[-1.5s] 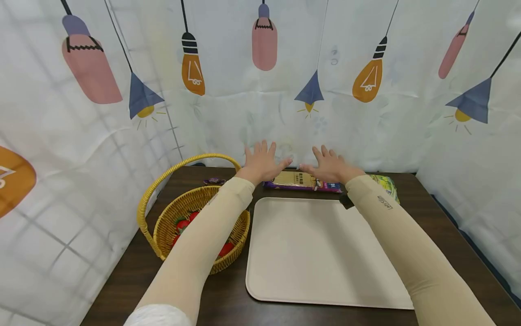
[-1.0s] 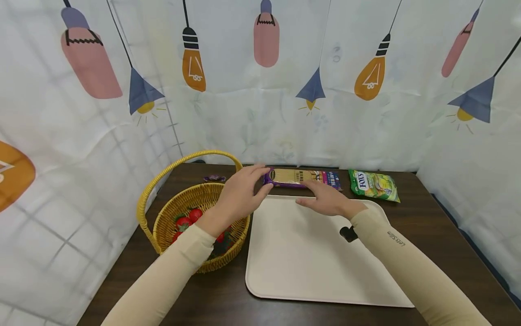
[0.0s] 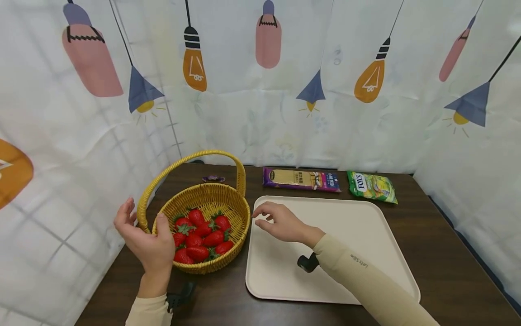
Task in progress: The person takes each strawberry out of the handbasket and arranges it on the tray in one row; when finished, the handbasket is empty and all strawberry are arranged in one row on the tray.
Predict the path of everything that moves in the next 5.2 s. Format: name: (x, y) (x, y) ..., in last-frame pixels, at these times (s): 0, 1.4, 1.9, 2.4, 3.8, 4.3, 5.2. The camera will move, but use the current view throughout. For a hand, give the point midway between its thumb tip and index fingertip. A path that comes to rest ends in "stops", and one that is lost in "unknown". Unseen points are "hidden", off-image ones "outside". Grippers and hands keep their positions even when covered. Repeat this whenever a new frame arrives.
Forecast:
red strawberry: (198, 254) (198, 254) (200, 253) (201, 253) (227, 221) (245, 212) (273, 210)
left hand: (132, 210) (149, 216) stops
right hand: (246, 221) (188, 244) (192, 255) (192, 258) (213, 224) (238, 209) (264, 204)

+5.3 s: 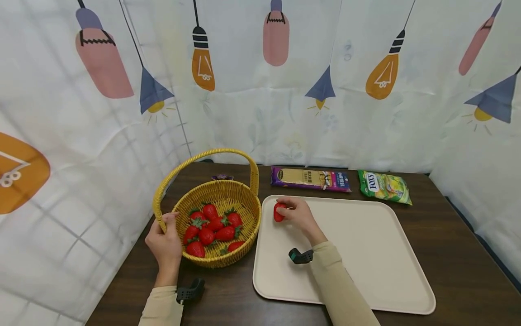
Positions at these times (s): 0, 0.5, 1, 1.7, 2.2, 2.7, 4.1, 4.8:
red strawberry: (279, 212) (274, 219) (270, 221) stops
right hand: (269, 207) (264, 216) (261, 218) (259, 218) (267, 203) (228, 211) (183, 252) (189, 257)

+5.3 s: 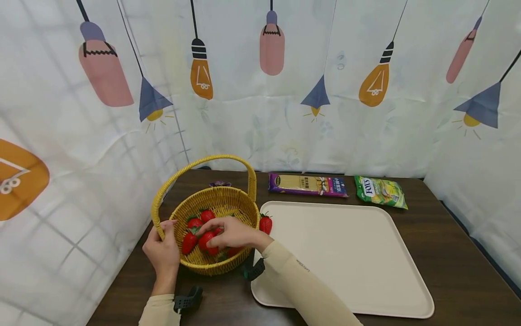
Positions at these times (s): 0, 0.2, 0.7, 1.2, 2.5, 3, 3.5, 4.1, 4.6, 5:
red strawberry: (212, 244) (219, 237) (239, 230) (265, 216) (285, 225) (284, 226) (281, 226) stops
right hand: (192, 243) (202, 234) (227, 225) (255, 212) (277, 222) (275, 224) (273, 222) (272, 223) (274, 216) (268, 205)

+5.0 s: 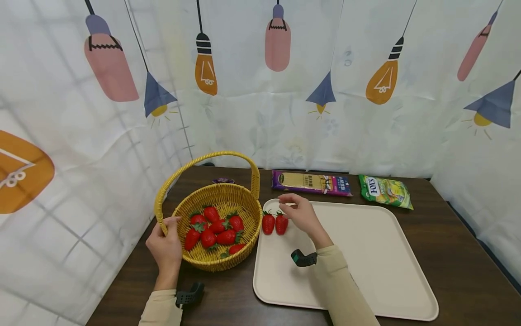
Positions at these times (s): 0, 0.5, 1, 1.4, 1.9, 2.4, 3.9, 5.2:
red strawberry: (226, 237) (226, 237) (226, 237) (225, 240) (218, 251) (216, 255) (220, 233) (288, 207)
right hand: (271, 203) (227, 215) (212, 223) (209, 231) (210, 245) (207, 257) (211, 233) (280, 204)

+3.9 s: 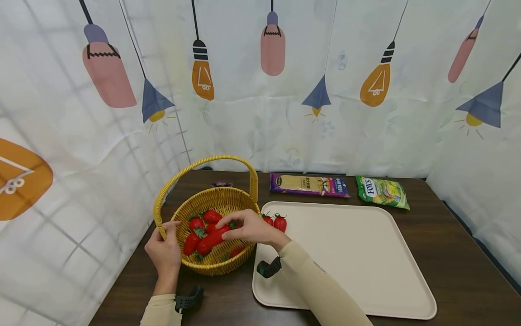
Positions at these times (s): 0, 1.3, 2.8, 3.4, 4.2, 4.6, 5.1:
red strawberry: (219, 235) (286, 209) (307, 219) (302, 223) (295, 227) stops
right hand: (210, 236) (278, 205) (299, 214) (294, 218) (287, 223) stops

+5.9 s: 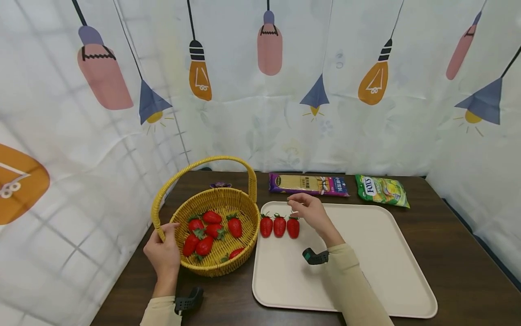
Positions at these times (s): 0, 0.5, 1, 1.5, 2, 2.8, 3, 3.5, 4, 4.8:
red strawberry: (236, 254) (236, 254) (236, 254) (236, 254) (233, 254) (227, 250) (226, 244) (228, 227) (245, 226) (281, 207)
right hand: (281, 202) (234, 214) (212, 230) (217, 252) (221, 259) (211, 250) (210, 247) (215, 228) (232, 220) (271, 200)

